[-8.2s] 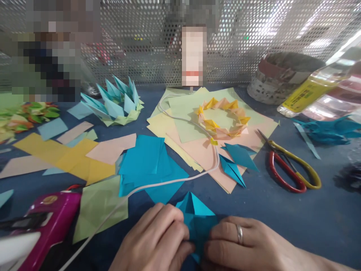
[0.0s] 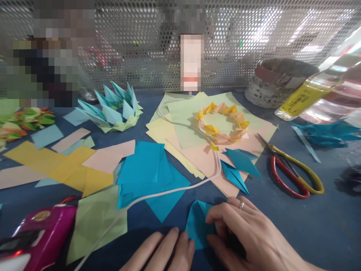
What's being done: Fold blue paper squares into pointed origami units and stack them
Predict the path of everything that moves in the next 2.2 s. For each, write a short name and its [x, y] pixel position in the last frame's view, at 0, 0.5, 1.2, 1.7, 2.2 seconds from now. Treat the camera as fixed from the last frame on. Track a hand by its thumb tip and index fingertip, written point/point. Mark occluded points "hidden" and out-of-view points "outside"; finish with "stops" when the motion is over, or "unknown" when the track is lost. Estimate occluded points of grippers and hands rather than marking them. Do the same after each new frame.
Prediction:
folded blue origami paper: [199, 224] [203, 225] [205, 227] [206, 225] [207, 229]
right hand: [218, 225]/[211, 230] [222, 225]/[209, 208] [228, 227]/[211, 214] [229, 228]/[211, 209] [229, 229]/[209, 216]

